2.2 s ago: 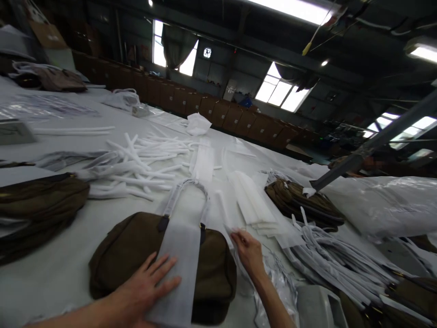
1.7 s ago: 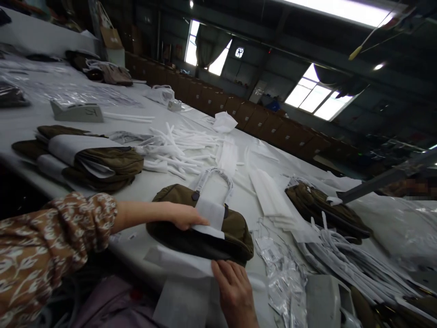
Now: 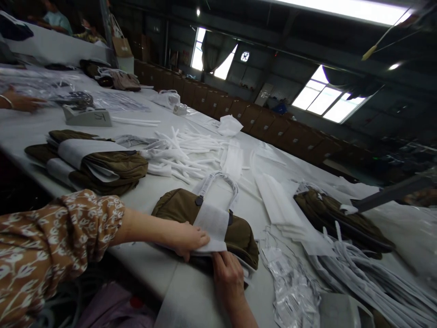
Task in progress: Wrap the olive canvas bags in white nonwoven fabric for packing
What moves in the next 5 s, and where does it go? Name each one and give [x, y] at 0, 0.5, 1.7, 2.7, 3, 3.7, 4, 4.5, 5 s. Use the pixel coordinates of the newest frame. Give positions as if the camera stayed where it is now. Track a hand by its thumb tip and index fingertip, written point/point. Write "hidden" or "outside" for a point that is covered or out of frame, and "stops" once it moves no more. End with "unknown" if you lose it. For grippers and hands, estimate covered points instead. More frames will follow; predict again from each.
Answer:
long white nonwoven strip: [210, 230] [209, 240] [208, 241] [210, 243] [207, 240] [204, 241] stops
folded white padding sheet: [205, 255] [158, 241] stops
left hand: [186, 257]/[209, 243] [195, 261]/[212, 250] [193, 258]/[210, 257] [199, 233]/[203, 218] [201, 236]/[208, 218] [197, 271]/[208, 248] [197, 269]/[207, 248] stops
right hand: [216, 257]/[212, 255] [225, 262]/[214, 249] [201, 321]/[196, 310] [224, 240]/[229, 233] [207, 254]/[207, 239] outside outside outside outside

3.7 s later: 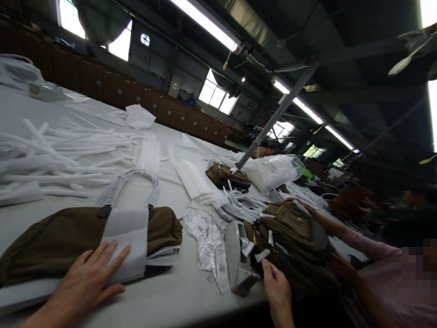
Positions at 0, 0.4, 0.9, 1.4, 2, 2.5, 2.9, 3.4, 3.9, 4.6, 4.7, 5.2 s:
olive canvas bag: [96, 244] [96, 244] [96, 244] [96, 244] [96, 244] [96, 244] [96, 244] [96, 244] [96, 244] [110, 237] [108, 242] [112, 239]
long white nonwoven strip: [125, 244] [126, 243] [125, 242] [123, 243] [130, 244] [133, 241] [132, 243] [130, 240] [129, 239] [125, 245] [126, 247] [120, 247]
piece of clear tape: hidden hidden [252, 285] [230, 279] [116, 227] [114, 223] [114, 229] [115, 229] [116, 229] [116, 236] [119, 232] [118, 232]
left hand: [121, 277]/[129, 247] [120, 276]/[128, 248] [118, 278]/[126, 250] [116, 278]/[128, 248] [118, 280]/[138, 240] [114, 284]/[139, 241] [110, 283]/[139, 242] [129, 275]/[137, 241] [129, 275]/[136, 242] [84, 279]/[92, 256] [82, 285]/[94, 265] [61, 277]/[88, 261]
right hand: [262, 256]/[259, 260] [248, 260]/[247, 269] [251, 287]/[251, 293] [229, 281]/[227, 292] [126, 224]/[121, 229] [122, 222]/[118, 227] [121, 227]/[120, 230] [117, 230]/[114, 219] [141, 209]/[140, 206] [160, 250]/[148, 244] [164, 252]/[151, 246] [147, 266]/[145, 249]

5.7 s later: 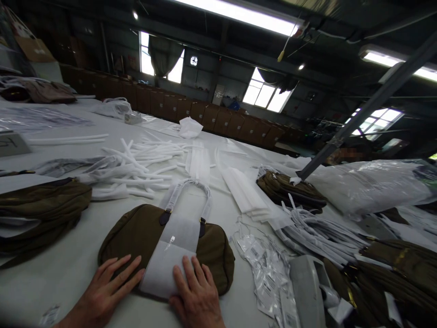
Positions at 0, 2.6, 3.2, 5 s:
folded white padding sheet: [118, 276] [118, 276] [118, 276] [123, 257]
piece of clear tape: hidden outside [189, 244] hidden
left hand: [118, 280]/[143, 271] [172, 297]/[181, 269] [167, 294]/[186, 262] [142, 263]/[144, 269]
right hand: [171, 297]/[175, 266] outside [189, 248]/[187, 249] [208, 235]/[214, 225]

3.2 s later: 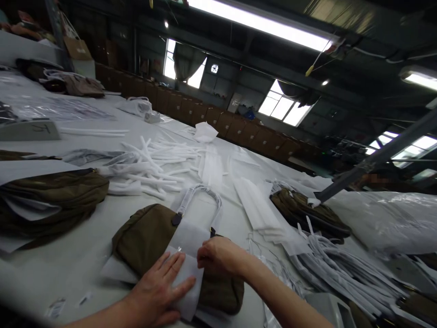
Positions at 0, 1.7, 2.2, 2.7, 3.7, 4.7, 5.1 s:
olive canvas bag: [179, 257] [182, 264] [177, 264] [193, 269] [180, 317] [165, 299] [169, 281]
long white nonwoven strip: [186, 269] [183, 272] [182, 272] [190, 266] [168, 287] [170, 292] [176, 271]
folded white padding sheet: [119, 271] [129, 259] [135, 255] [202, 310] hidden hidden hidden
left hand: [169, 309]/[193, 277] [148, 271]/[148, 276] unknown
right hand: [198, 263]/[196, 264] [217, 249]/[223, 239] [214, 255]/[224, 243] [231, 253]/[237, 246] [234, 305]/[237, 283] [207, 251]/[201, 245] [204, 247]/[203, 246]

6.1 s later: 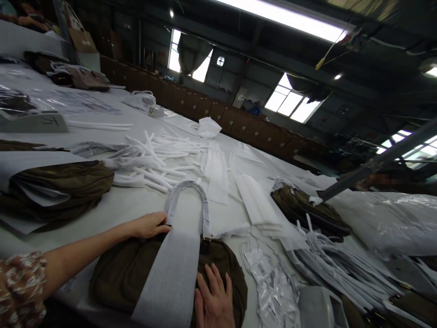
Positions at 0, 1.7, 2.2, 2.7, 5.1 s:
olive canvas bag: [169, 282] [179, 270] [187, 263] [185, 264] [180, 257]
long white nonwoven strip: [171, 278] [172, 272] [176, 264] [176, 265] [178, 257]
left hand: [171, 227]/[164, 227] [208, 244]/[197, 238] [215, 233]/[204, 234] [215, 230]/[201, 230] [153, 227]/[161, 215]

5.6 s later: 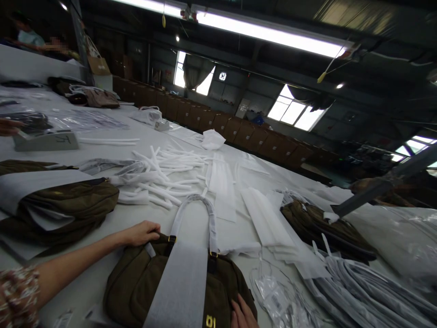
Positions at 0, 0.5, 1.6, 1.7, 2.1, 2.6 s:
olive canvas bag: [179, 287] [178, 286] [175, 255] [175, 256] [169, 279] [174, 289]
long white nonwoven strip: [181, 287] [179, 286] [183, 255] [182, 258] [179, 275] [172, 295]
left hand: [159, 236]/[156, 239] [149, 232]/[146, 221] [155, 214]/[156, 231] [158, 219]/[158, 233] [152, 221]/[151, 236] [210, 258]/[208, 245]

